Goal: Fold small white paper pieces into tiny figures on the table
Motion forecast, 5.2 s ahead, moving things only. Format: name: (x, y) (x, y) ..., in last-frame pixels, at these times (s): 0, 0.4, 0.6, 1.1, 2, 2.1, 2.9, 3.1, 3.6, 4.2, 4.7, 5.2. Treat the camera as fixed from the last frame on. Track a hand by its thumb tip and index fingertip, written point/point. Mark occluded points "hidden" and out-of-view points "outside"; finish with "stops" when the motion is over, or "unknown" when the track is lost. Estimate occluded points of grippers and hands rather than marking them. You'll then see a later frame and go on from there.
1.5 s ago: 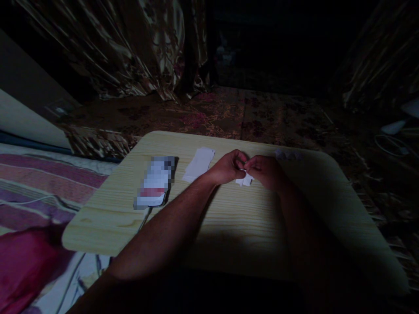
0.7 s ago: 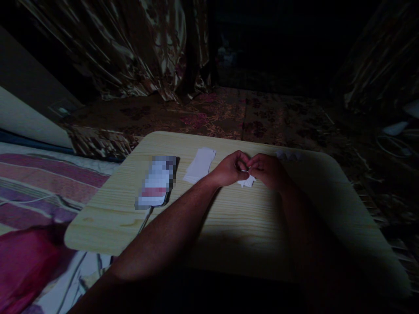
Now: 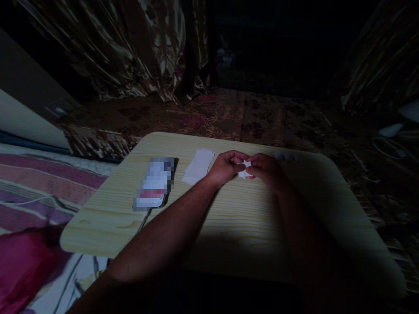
small white folded paper star: (245, 170) (245, 168) (246, 171) (247, 167) (247, 164) (247, 164) (249, 166) (249, 166) stops

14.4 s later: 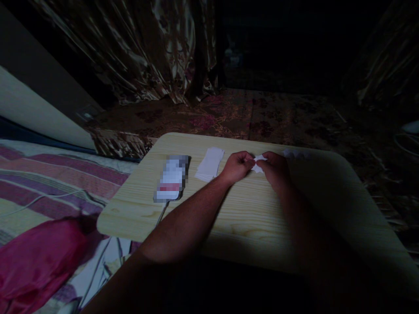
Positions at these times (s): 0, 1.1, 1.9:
small white folded paper star: (259, 163) (254, 153) (256, 159)
left hand: (256, 161)/(252, 165) (250, 152)/(247, 158) (256, 161)/(255, 152)
right hand: (258, 161)/(257, 162) (260, 154)/(266, 152) (260, 155)/(259, 158)

